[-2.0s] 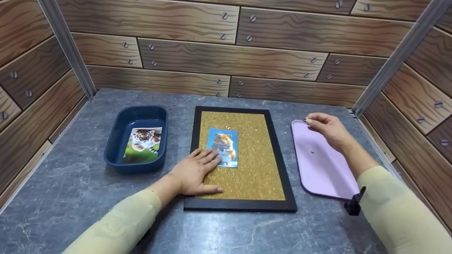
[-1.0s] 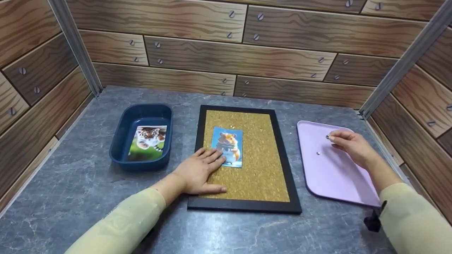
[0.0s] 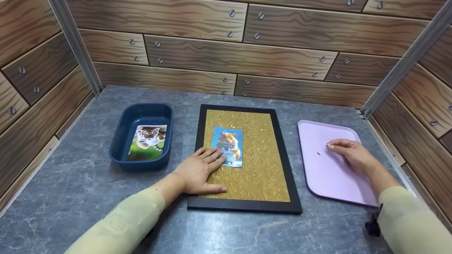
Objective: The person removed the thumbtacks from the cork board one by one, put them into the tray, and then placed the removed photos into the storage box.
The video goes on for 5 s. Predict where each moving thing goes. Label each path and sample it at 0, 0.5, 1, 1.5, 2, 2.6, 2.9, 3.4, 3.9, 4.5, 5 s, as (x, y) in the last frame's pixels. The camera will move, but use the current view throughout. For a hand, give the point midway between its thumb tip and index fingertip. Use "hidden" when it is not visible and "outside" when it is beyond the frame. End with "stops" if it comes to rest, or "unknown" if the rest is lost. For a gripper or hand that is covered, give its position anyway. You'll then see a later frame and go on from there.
right hand: (329, 149) (328, 151) (328, 152) (329, 149) (330, 144) (322, 127) (307, 121) (285, 117) (269, 119) (255, 128) (251, 131)

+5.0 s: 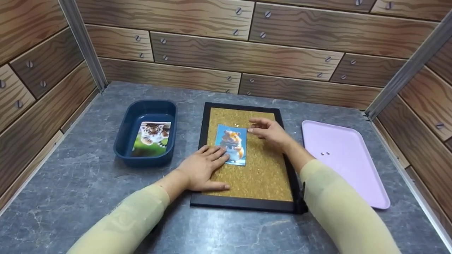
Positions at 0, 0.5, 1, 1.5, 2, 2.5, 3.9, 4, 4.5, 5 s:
right hand: (255, 130) (254, 133) (254, 135) (253, 135) (251, 136) (251, 137) (250, 145) stops

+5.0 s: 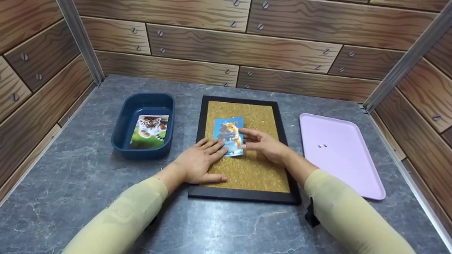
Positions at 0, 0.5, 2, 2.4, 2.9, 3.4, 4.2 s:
blue hamster photo: (228, 137) (230, 136) (229, 131) (228, 129) (224, 127) (222, 124) (221, 124)
right hand: (246, 141) (247, 140) (247, 138) (247, 136) (244, 134) (242, 132) (241, 131)

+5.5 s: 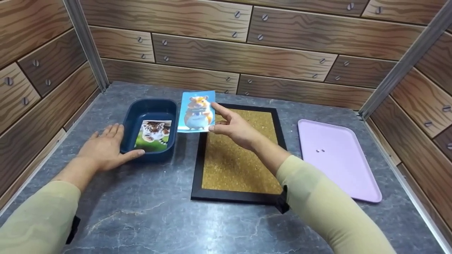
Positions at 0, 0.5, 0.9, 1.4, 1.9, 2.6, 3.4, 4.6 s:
blue hamster photo: (196, 111) (188, 112) (183, 114) (176, 118) (169, 121) (162, 123) (159, 125) (155, 130)
right hand: (218, 119) (208, 119) (203, 122) (196, 125) (189, 128) (182, 130) (180, 131) (175, 135)

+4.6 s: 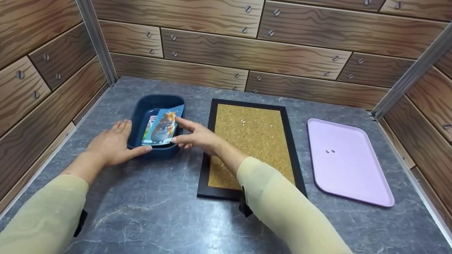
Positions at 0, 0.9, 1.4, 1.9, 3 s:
right hand: (182, 131) (181, 131) (181, 131) (180, 133) (205, 124)

